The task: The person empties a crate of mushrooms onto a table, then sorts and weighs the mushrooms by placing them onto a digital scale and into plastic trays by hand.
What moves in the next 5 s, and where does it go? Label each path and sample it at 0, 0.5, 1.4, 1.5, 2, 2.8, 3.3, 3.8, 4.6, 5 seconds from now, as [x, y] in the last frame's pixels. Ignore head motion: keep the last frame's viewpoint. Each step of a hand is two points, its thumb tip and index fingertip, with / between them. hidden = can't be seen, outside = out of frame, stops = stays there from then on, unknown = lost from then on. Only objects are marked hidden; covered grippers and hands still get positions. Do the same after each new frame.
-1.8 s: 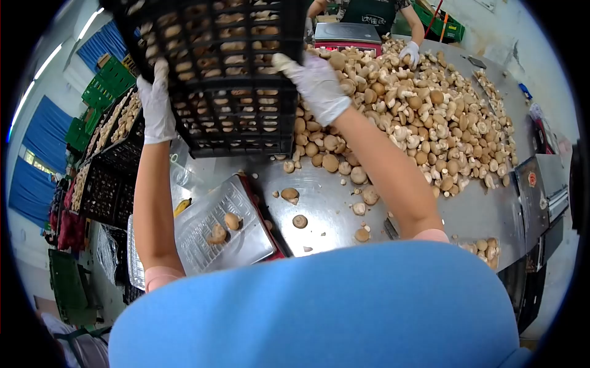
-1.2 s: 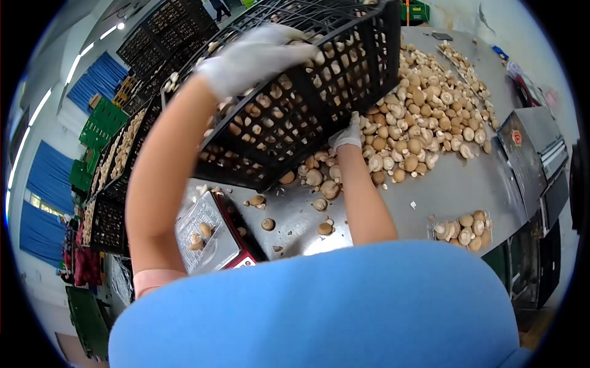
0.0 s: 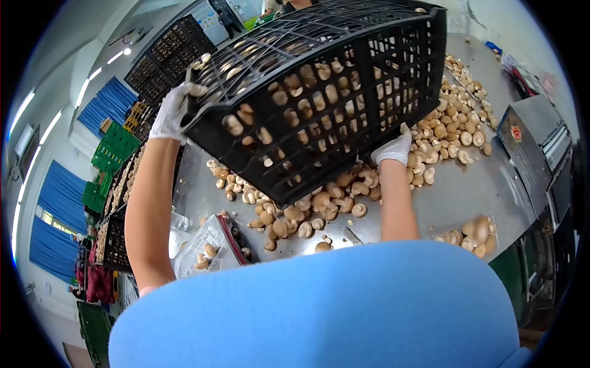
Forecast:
black plastic crate: [318, 97] [372, 77] [359, 79] [358, 80] [360, 88] [359, 97] [359, 84] [356, 82] [370, 83] [349, 91]
small mushroom piece: [201, 62] [274, 19] [255, 33] [258, 32] hidden hidden hidden hidden hidden hidden
left hand: [202, 89]/[211, 78] [268, 34]/[273, 36] [244, 36]/[243, 15] [248, 38]/[263, 18] [247, 31]/[249, 32] [477, 237]/[502, 231] outside [303, 7]/outside [252, 75]/[260, 60] [222, 103]/[229, 83]
right hand: [402, 120]/[388, 106] [432, 121]/[420, 105] unknown

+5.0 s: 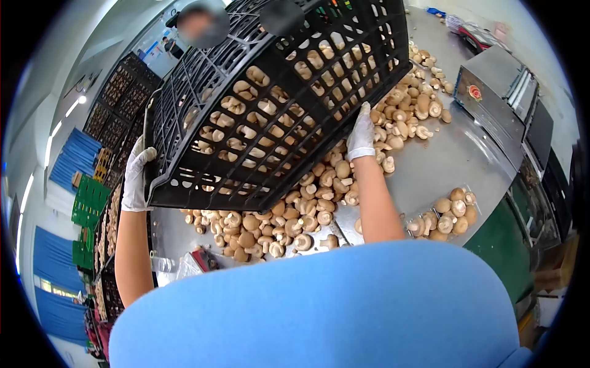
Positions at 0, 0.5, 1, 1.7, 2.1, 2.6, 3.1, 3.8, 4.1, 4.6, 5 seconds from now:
black plastic crate: [277, 101] [248, 119] [236, 117] [240, 128] [238, 122] [244, 109] [232, 101] [229, 95] [224, 91] [221, 104] [234, 107]
left hand: [155, 151]/[159, 128] [134, 179]/[123, 156] [139, 188]/[131, 162] [144, 187]/[149, 175] [139, 196]/[140, 166] [137, 136]/[136, 126] [136, 141]/[131, 117] [134, 138]/[130, 124] [136, 129]/[129, 117] [152, 156]/[144, 134] [153, 159]/[142, 144]
right hand: [366, 102]/[351, 101] [347, 120]/[362, 131] outside [343, 134]/[343, 137] [345, 137]/[345, 134] [347, 144]/[345, 137] [348, 146]/[346, 137] [349, 146]/[345, 138] [345, 146]/[341, 141] [395, 114]/[398, 114] [348, 146]/[343, 145]

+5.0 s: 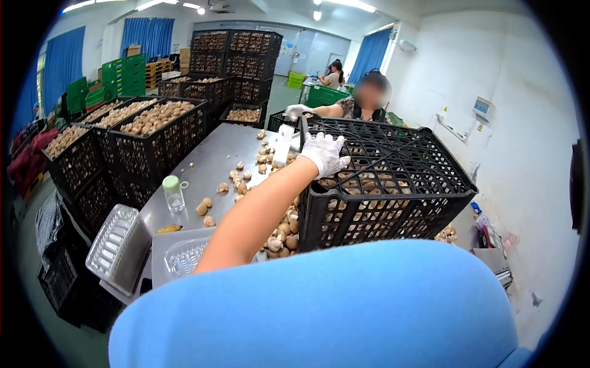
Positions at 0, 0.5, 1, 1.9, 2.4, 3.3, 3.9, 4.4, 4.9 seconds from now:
black plastic crate: [383, 182] [371, 183] [369, 175] [369, 204] [378, 192] [388, 183] [388, 190] [388, 193] [392, 189]
left hand: [347, 159]/[339, 139] [318, 154]/[309, 132] [303, 149]/[291, 130] [321, 149]/[309, 129] [317, 149]/[311, 131] [325, 153]/[312, 131] [328, 148]/[319, 128] [319, 168]/[314, 144] [318, 169]/[316, 145]
right hand: [392, 252]/[388, 249] [394, 241]/[393, 240] [392, 230]/[393, 228] [396, 285]/[409, 280] [396, 284]/[403, 282] [361, 267]/[370, 260] [369, 249]/[366, 249] [364, 253]/[365, 248] [364, 256]/[369, 250]

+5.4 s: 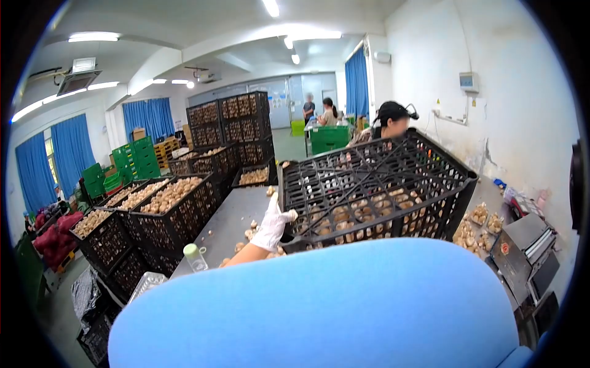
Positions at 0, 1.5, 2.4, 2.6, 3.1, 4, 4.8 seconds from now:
black plastic crate: [378, 195] [373, 205] [367, 199] [359, 200] [310, 195] [255, 200] [234, 229]
left hand: [297, 212]/[292, 189] [296, 213]/[287, 189] [291, 175]/[293, 173] [273, 186]/[277, 179] [214, 169]/[221, 172] [172, 204]/[180, 204] [195, 295]/[206, 286]
right hand: [385, 278]/[392, 271] [387, 276]/[388, 269] [399, 247]/[400, 249] [397, 246]/[397, 247] [360, 223]/[362, 228] [299, 215]/[300, 215] [312, 211]/[307, 206]

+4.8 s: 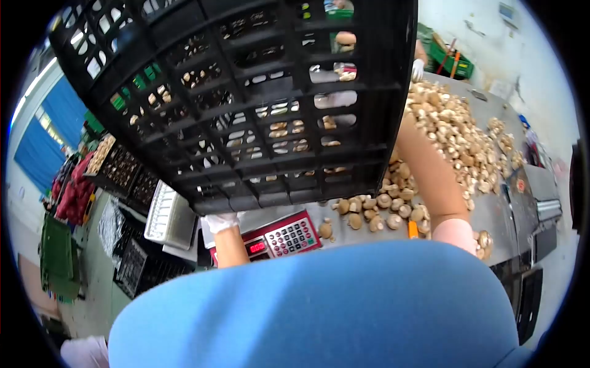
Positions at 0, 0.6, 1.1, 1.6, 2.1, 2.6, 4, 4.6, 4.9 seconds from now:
black plastic crate: [254, 101] [391, 122] [466, 176] [525, 180] hidden hidden outside [430, 363] [433, 355]
left hand: [214, 182]/[225, 170] [325, 299]/[330, 298] [357, 333]/[359, 332] [362, 343]/[364, 342] [375, 364]/[377, 366] [417, 329]/[427, 322] [425, 343]/[443, 348] [411, 322]/[412, 321] [406, 320]/[404, 320]
right hand: [340, 81]/[334, 75] [525, 175]/[488, 122] [538, 211]/[531, 168] unknown

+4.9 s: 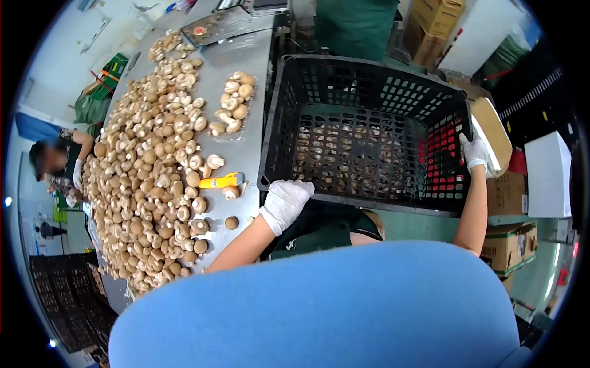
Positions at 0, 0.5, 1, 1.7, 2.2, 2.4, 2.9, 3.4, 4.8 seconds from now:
black plastic crate: [364, 138] [353, 132] [350, 138] [347, 122] [342, 128] [341, 124] [342, 121] [348, 110] [350, 129]
left hand: [303, 191]/[302, 193] [305, 197]/[305, 197] [306, 208]/[307, 209] [313, 203]/[305, 202] [312, 214]/[300, 210] [315, 210]/[300, 204] [313, 202]/[298, 197] unknown
right hand: [463, 133]/[473, 128] [442, 103]/[449, 103] [444, 107]/[451, 109] [442, 100]/[452, 103] [443, 108]/[452, 110] [442, 107]/[452, 111] [440, 105]/[451, 107] [442, 107]/[453, 108] [445, 107]/[453, 108]

